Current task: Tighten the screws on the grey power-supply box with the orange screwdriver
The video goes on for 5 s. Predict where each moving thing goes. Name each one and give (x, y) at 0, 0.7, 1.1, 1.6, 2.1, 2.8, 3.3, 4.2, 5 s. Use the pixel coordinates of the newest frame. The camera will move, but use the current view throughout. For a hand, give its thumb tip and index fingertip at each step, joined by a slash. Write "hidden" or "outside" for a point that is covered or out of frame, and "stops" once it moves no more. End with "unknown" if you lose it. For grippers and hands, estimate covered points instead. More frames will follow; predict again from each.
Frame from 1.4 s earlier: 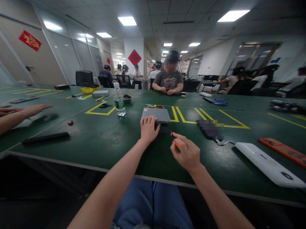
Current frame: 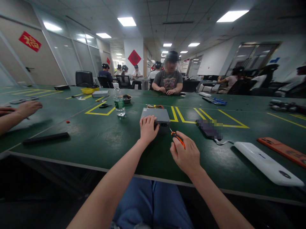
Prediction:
orange and black screwdriver: (177, 137) (175, 137) (175, 135) (175, 137) (176, 137) (175, 137) (177, 137) (184, 136) (179, 125)
left hand: (158, 125)/(158, 119) (158, 125)/(158, 119) (158, 125)/(158, 119) (158, 125)/(158, 119) (158, 125)/(157, 119) (158, 125)/(158, 119) (158, 125)/(158, 119) (157, 125)/(158, 119) (139, 117)/(142, 118)
right hand: (174, 143)/(173, 140) (174, 143)/(173, 139) (173, 143)/(172, 139) (173, 143)/(173, 140) (174, 142)/(174, 139) (173, 143)/(174, 140) (175, 142)/(176, 138) (184, 139)/(186, 135) (181, 124)/(181, 126)

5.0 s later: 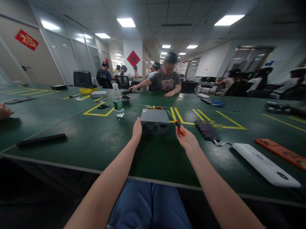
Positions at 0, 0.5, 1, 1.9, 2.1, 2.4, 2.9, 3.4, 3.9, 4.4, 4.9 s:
orange and black screwdriver: (178, 126) (175, 130) (176, 130) (179, 142) (177, 145) (178, 143) (177, 143) (178, 143) (171, 143) (171, 141) (172, 141)
right hand: (180, 126)/(181, 127) (176, 126)/(175, 128) (177, 126)/(176, 126) (179, 145)/(178, 140) (177, 146)/(175, 143) (178, 146)/(176, 142) (177, 146)/(175, 142) (178, 145)/(176, 142) (173, 150)/(167, 145) (168, 149)/(166, 143) (170, 149)/(168, 144)

